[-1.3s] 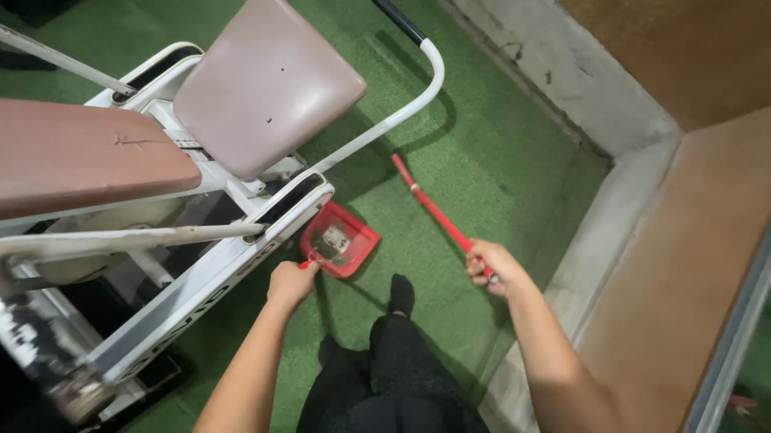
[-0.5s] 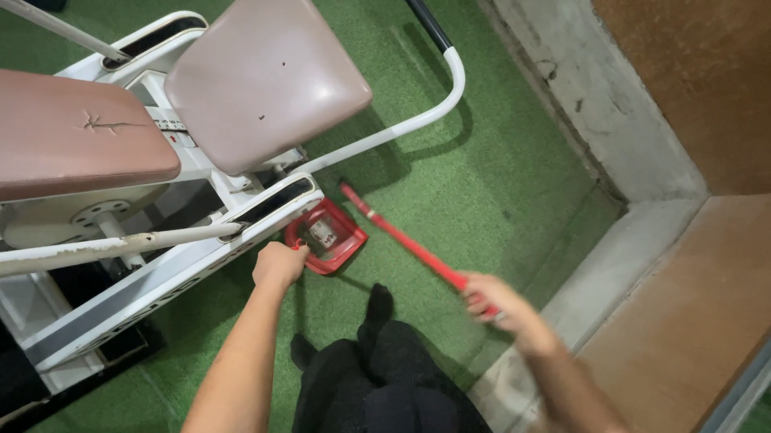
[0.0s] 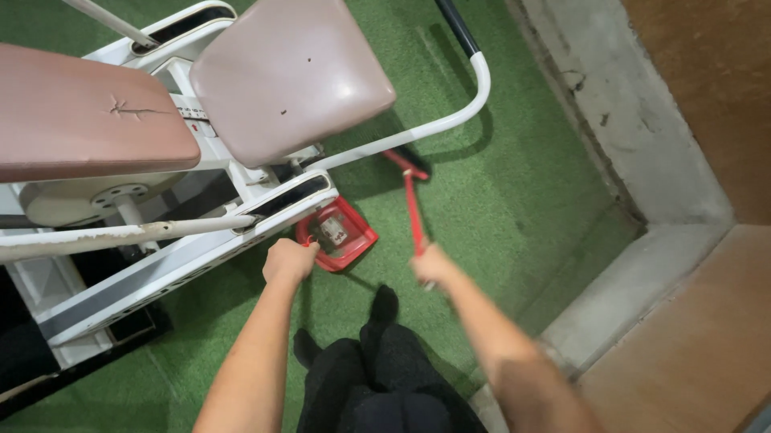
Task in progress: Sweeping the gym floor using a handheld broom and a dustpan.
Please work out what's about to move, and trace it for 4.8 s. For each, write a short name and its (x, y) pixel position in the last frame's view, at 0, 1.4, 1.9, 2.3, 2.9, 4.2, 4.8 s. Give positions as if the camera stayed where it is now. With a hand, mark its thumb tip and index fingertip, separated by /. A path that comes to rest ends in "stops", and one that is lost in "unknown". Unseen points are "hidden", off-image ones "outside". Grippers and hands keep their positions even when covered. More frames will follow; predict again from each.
red long-handled dustpan: (339, 233) (325, 246) (324, 250) (328, 246) (327, 244) (320, 260) (348, 318)
red broom with black bristles: (414, 213) (411, 246) (387, 279) (403, 230) (417, 234) (403, 331) (486, 405)
left hand: (318, 244)/(298, 256) (309, 249)/(290, 257) (309, 247)/(289, 253) (313, 246)/(293, 254) (309, 249)/(291, 257) (297, 267)/(280, 275) (323, 338)/(308, 330)
right hand: (414, 261)/(416, 253) (439, 302)/(437, 271) (422, 333)/(416, 303) (406, 279)/(412, 256) (438, 281)/(433, 255) (435, 396)/(430, 358) outside

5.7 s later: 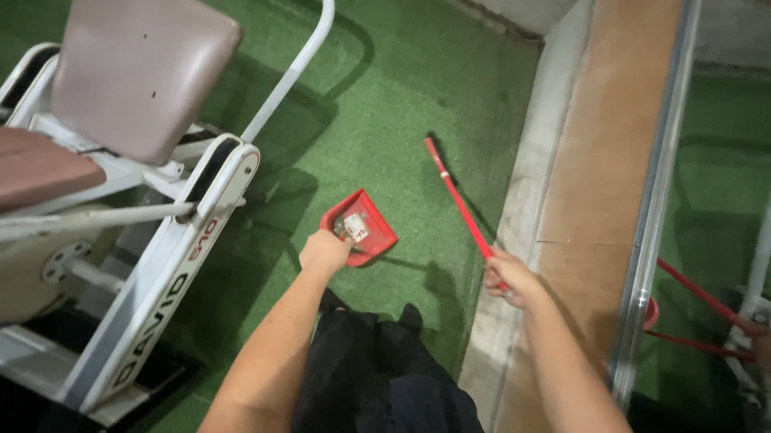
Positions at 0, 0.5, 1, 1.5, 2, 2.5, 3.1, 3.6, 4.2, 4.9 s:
red long-handled dustpan: (359, 227) (365, 238) (358, 231) (342, 221) (331, 181) (347, 174) (433, 120) (441, 114) stops
red broom with black bristles: (465, 213) (437, 264) (430, 250) (423, 228) (396, 219) (418, 198) (533, 90) (483, 154) (509, 95) (522, 77)
left hand: (353, 241)/(333, 246) (357, 251)/(337, 255) (352, 241)/(334, 245) (318, 232)/(299, 242) (319, 193)/(305, 205) (335, 174)/(319, 190) (414, 136)/(397, 158) (433, 117)/(417, 133) (438, 112)/(420, 130) (436, 117)/(418, 136)
right hand: (487, 266)/(481, 248) (476, 312)/(462, 287) (444, 298)/(442, 278) (471, 285)/(461, 265) (391, 259)/(396, 251) (449, 254)/(446, 240) (547, 128)/(554, 126) (501, 199)/(487, 183) (520, 135)/(517, 138) (542, 118)/(546, 118)

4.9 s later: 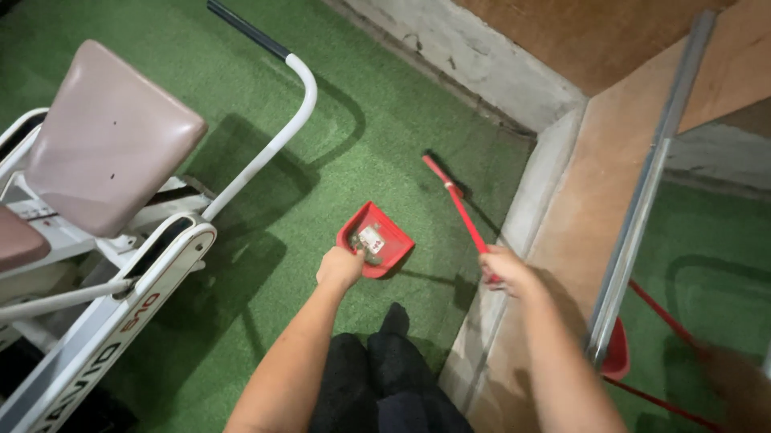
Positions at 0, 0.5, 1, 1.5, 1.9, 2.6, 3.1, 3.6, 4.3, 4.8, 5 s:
red long-handled dustpan: (376, 241) (361, 242) (292, 229) (262, 218) (258, 215) (259, 215) (340, 164) (386, 139) (382, 135) (369, 133) (363, 135)
red broom with black bristles: (464, 216) (408, 278) (434, 206) (315, 271) (372, 215) (312, 248) (422, 164) (477, 132) (460, 127) (419, 180) (439, 131)
left hand: (364, 249)/(348, 261) (343, 258)/(328, 274) (250, 241)/(245, 263) (242, 213)/(235, 227) (240, 211)/(234, 222) (233, 221)/(229, 239) (301, 184)/(288, 210) (370, 155)/(352, 176) (368, 146)/(355, 162) (352, 157)/(340, 178) (323, 177)/(317, 199)
right hand: (480, 262)/(483, 263) (437, 335)/(431, 308) (450, 237)/(457, 237) (319, 338)/(329, 309) (382, 264)/(388, 262) (343, 288)/(344, 284) (439, 212)/(436, 210) (480, 170)/(477, 167) (499, 167)/(491, 166) (447, 216)/(439, 199) (484, 154)/(474, 150)

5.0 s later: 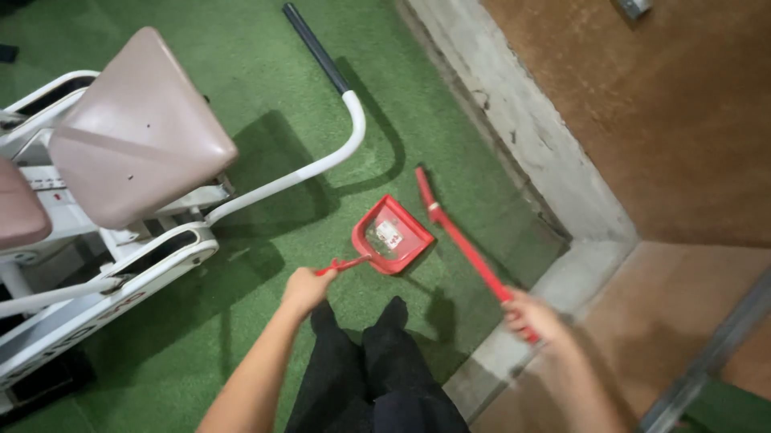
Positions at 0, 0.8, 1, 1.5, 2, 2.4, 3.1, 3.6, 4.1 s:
red long-handled dustpan: (392, 236) (307, 235) (301, 235) (288, 234) (287, 239) (322, 221) (378, 186) (374, 187) (365, 189)
red broom with black bristles: (471, 254) (354, 287) (374, 272) (376, 242) (343, 285) (398, 233) (463, 135) (450, 176) (435, 177)
left hand: (335, 272)/(322, 287) (290, 245)/(278, 256) (280, 247)/(266, 259) (273, 247)/(261, 256) (253, 247)/(245, 269) (281, 233)/(271, 256) (356, 218)/(346, 242) (355, 207)/(343, 228) (352, 207)/(343, 225)
right hand: (508, 305)/(500, 287) (369, 344)/(373, 312) (418, 327)/(416, 302) (375, 290)/(372, 283) (377, 335)/(373, 315) (423, 278)/(420, 278) (481, 176)/(475, 172) (510, 199)/(496, 191) (464, 215)/(458, 208)

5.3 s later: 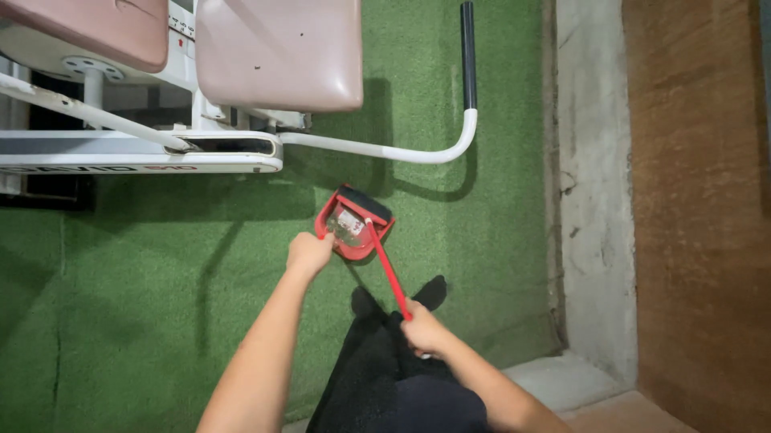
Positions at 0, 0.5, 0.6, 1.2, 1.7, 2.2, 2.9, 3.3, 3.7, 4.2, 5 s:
red long-handled dustpan: (352, 225) (326, 213) (320, 211) (315, 211) (312, 207) (310, 211) (317, 217) (355, 224) (452, 227) (507, 215) (512, 214)
red broom with black bristles: (388, 267) (486, 208) (479, 195) (383, 251) (396, 196) (392, 250) (377, 255) (455, 262) (568, 213) (556, 239) (578, 211)
left hand: (334, 235)/(321, 249) (283, 228)/(279, 251) (284, 229)/(273, 248) (293, 207)/(294, 226) (293, 212)/(288, 229) (295, 210)/(288, 224) (295, 219)/(294, 236) (324, 249)/(315, 273) (417, 244)/(404, 265) (499, 230)/(480, 241) (504, 231)/(485, 241)
right hand: (405, 325)/(397, 297) (499, 247)/(495, 249) (478, 227)/(474, 230) (427, 299)/(417, 277) (403, 247)/(404, 235) (453, 300)/(443, 275) (423, 307)/(413, 283) (506, 321)/(491, 297) (590, 254)/(585, 255) (569, 287)/(559, 275) (585, 254)/(578, 247)

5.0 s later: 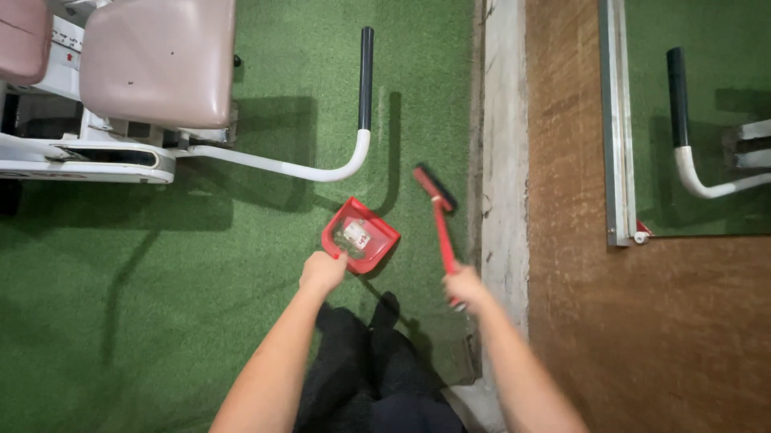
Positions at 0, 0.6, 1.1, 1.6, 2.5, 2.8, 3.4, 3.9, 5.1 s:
red long-handled dustpan: (360, 237) (353, 242) (361, 221) (393, 192) (389, 190) (385, 196) (347, 223) (303, 256) (370, 176)
red broom with black bristles: (443, 237) (409, 282) (416, 235) (474, 125) (464, 139) (436, 203) (451, 187) (377, 227) (432, 137)
left hand: (345, 254)/(333, 263) (339, 255)/(333, 273) (339, 244)/(332, 269) (370, 231)/(364, 254) (382, 206)/(373, 222) (383, 210)/(375, 227) (322, 261)/(326, 283) (303, 269)/(301, 287) (356, 207)/(361, 233)
right hand: (446, 282)/(443, 274) (431, 340)/(425, 324) (442, 270)/(446, 269) (486, 159)/(486, 159) (503, 182)/(488, 174) (462, 247)/(453, 239) (521, 193)/(528, 199) (401, 267)/(401, 264) (466, 162)/(463, 165)

